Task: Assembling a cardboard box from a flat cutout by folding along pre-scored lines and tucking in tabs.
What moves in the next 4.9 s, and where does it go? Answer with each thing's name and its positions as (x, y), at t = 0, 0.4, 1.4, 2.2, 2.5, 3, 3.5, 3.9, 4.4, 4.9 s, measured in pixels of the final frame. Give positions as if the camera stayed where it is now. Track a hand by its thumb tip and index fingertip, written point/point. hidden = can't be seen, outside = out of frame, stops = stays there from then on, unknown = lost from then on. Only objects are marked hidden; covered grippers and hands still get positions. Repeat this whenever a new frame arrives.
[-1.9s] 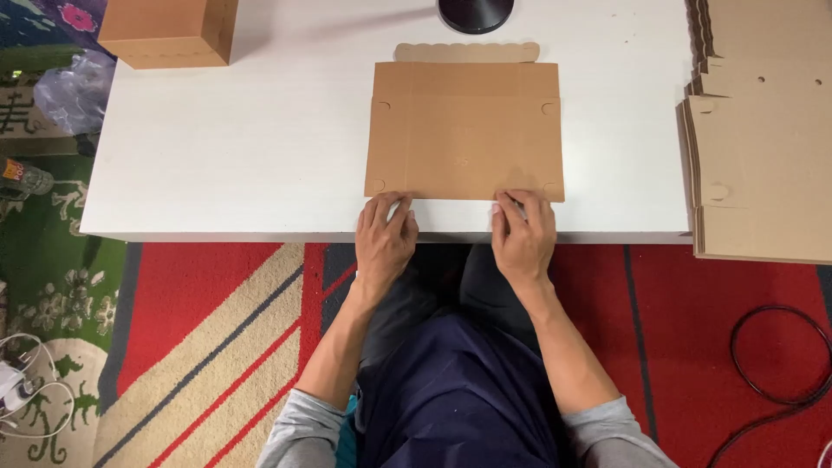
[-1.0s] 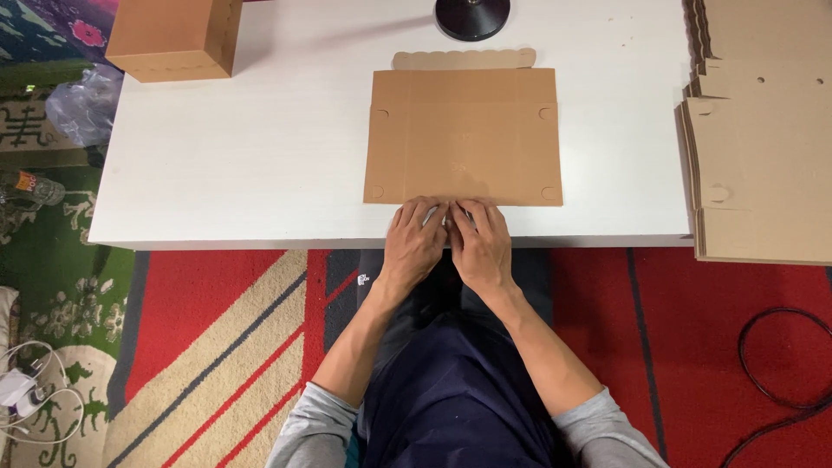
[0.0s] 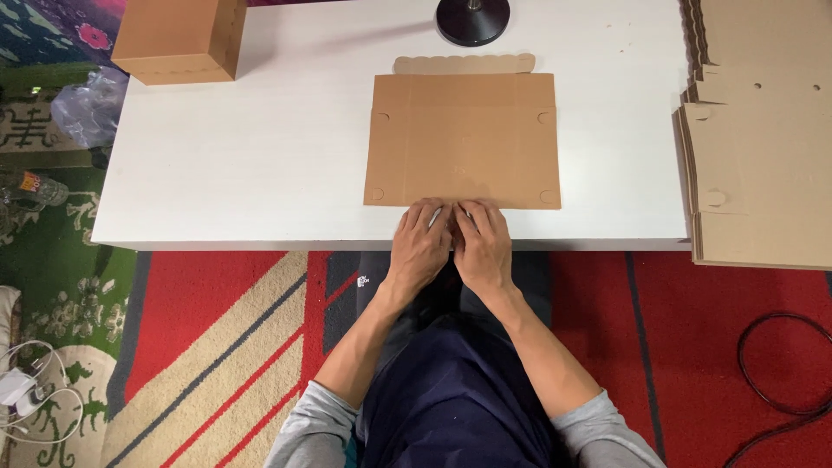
left hand: (442, 224)/(450, 207) (429, 224)/(430, 208) (420, 223)/(427, 209) (437, 223)/(447, 209) (408, 222)/(417, 208) (387, 212)/(388, 208) (413, 181)/(402, 165) (423, 160)/(386, 145) (404, 143)/(382, 134) (406, 145)/(377, 134)
right hand: (454, 221)/(454, 211) (470, 218)/(478, 207) (477, 211)/(480, 207) (457, 212)/(457, 210) (499, 208)/(499, 208) (523, 195)/(526, 198) (500, 171)/(513, 160) (506, 155)/(533, 139) (517, 147)/(535, 136) (508, 142)/(533, 129)

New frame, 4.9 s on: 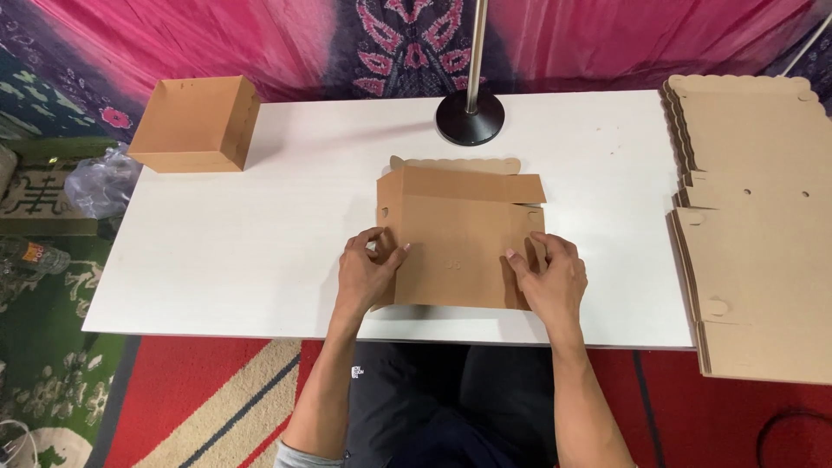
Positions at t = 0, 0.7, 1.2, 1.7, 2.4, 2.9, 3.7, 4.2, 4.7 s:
brown cardboard box cutout: (459, 237) (464, 241) (462, 240) (459, 247) (469, 270) (463, 310) (461, 332) (462, 330) (464, 323)
left hand: (408, 249)/(380, 233) (424, 260)/(400, 241) (414, 257)/(399, 242) (391, 265)/(365, 236) (373, 316)/(362, 304) (366, 371)/(364, 353) (353, 380)/(364, 369) (363, 354)/(355, 335) (459, 378)/(444, 340)
right hand: (509, 251)/(533, 236) (494, 251)/(525, 237) (492, 265)/(518, 235) (485, 283)/(544, 228) (535, 327)/(584, 287) (564, 363)/(565, 345) (574, 383)/(553, 362) (552, 347)/(562, 329) (501, 348)/(508, 311)

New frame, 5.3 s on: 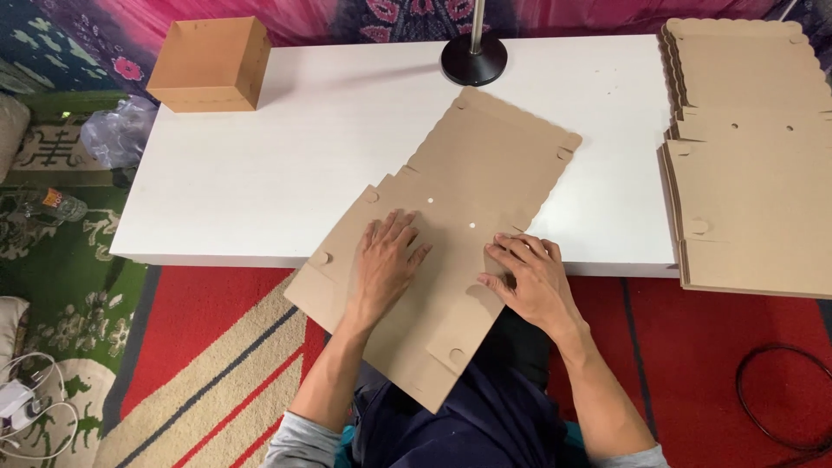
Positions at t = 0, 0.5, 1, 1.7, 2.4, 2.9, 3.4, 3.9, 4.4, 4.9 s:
brown cardboard box cutout: (445, 230) (421, 209) (420, 212) (419, 183) (422, 184) (420, 178) (417, 182) (409, 185) (407, 196) (426, 227)
left hand: (431, 243)/(419, 234) (405, 220)/(399, 205) (447, 262)/(427, 236) (430, 241)/(415, 212) (524, 302)/(472, 239) (511, 308)/(464, 239) (451, 351)/(445, 268) (423, 322)/(443, 295) (383, 289)/(393, 293) (362, 313)/(352, 306)
right hand: (478, 278)/(488, 250) (421, 332)/(427, 275) (490, 251)/(499, 223) (462, 264)/(475, 236) (504, 235)/(533, 200) (516, 234)/(546, 192) (501, 307)/(526, 235) (531, 267)/(522, 254) (527, 278)/(518, 272) (538, 327)/(548, 310)

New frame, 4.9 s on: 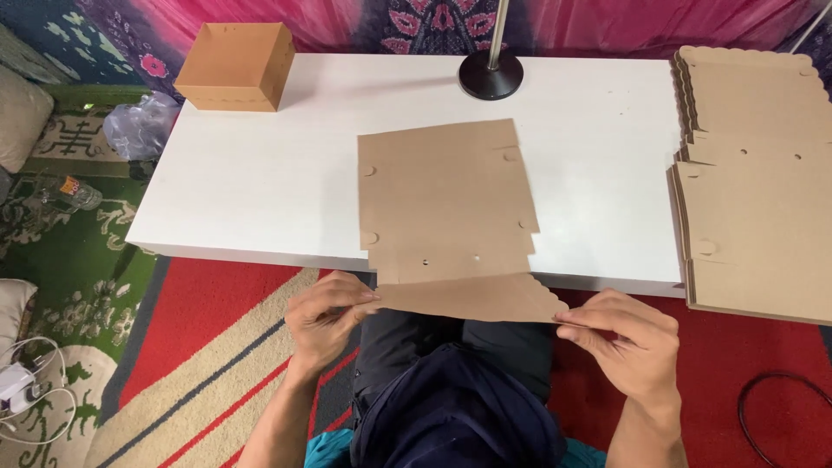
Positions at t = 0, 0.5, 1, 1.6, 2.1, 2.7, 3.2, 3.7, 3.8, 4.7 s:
left hand: (381, 307)/(372, 300) (383, 270)/(379, 256) (391, 236)/(381, 230) (405, 207)/(396, 203) (412, 205)/(400, 198) (405, 206)/(401, 200) (403, 205)/(399, 195) (406, 202)/(397, 190) (406, 201)/(398, 191) (403, 208)/(399, 200)
right hand: (553, 332)/(565, 316) (575, 288)/(576, 281) (555, 230)/(554, 228) (516, 191)/(525, 185) (517, 219)/(528, 176) (519, 226)/(524, 179) (517, 219)/(526, 184) (517, 210)/(523, 190) (519, 205)/(523, 188) (516, 211)/(518, 192)

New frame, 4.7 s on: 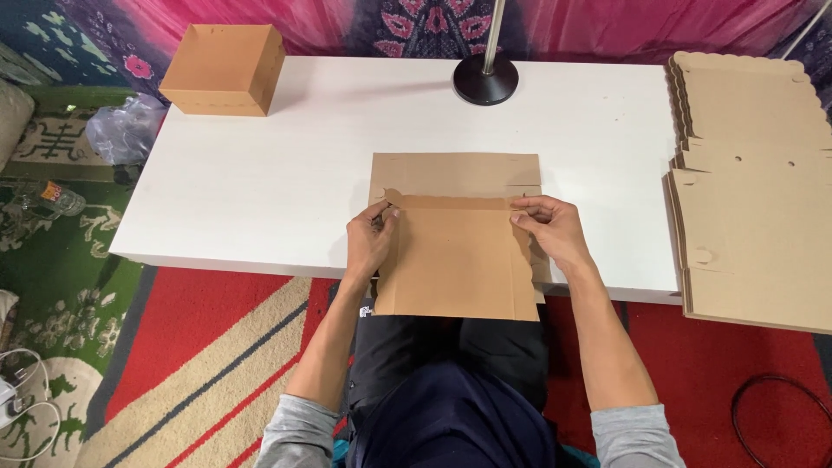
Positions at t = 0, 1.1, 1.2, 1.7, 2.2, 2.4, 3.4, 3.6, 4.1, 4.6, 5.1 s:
right hand: (510, 220)/(513, 201) (514, 221)/(512, 208) (516, 224)/(513, 211) (508, 224)/(510, 211) (507, 233)/(509, 214) (509, 233)/(512, 216) (519, 224)/(519, 211) (515, 227)/(515, 214) (510, 239)/(515, 217) stops

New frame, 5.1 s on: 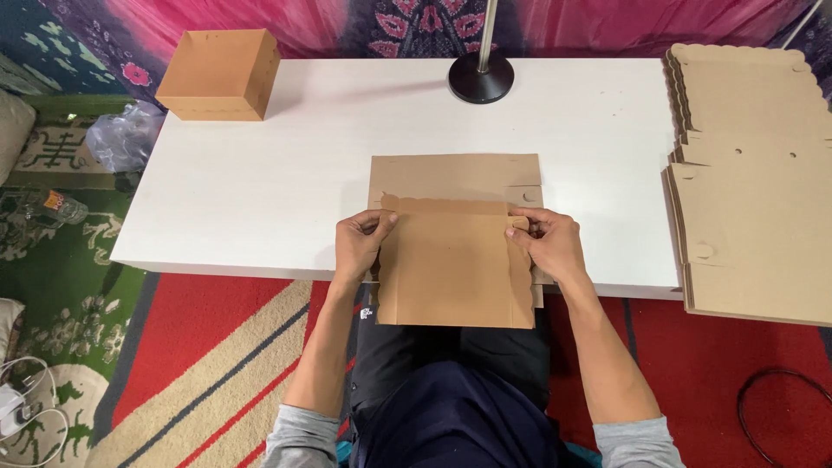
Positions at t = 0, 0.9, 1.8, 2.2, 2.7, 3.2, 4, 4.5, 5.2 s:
left hand: (398, 216)/(393, 213) (402, 221)/(387, 218) (404, 231)/(386, 214) (405, 229)/(376, 203) (403, 225)/(366, 199) (398, 228)/(381, 209) (393, 234)/(378, 215) (396, 233)/(380, 215) (387, 231)/(372, 213)
right hand: (513, 237)/(517, 213) (484, 249)/(496, 224) (486, 249)/(497, 226) (487, 245)/(498, 224) (414, 264)/(410, 244) (402, 267)/(408, 248) stops

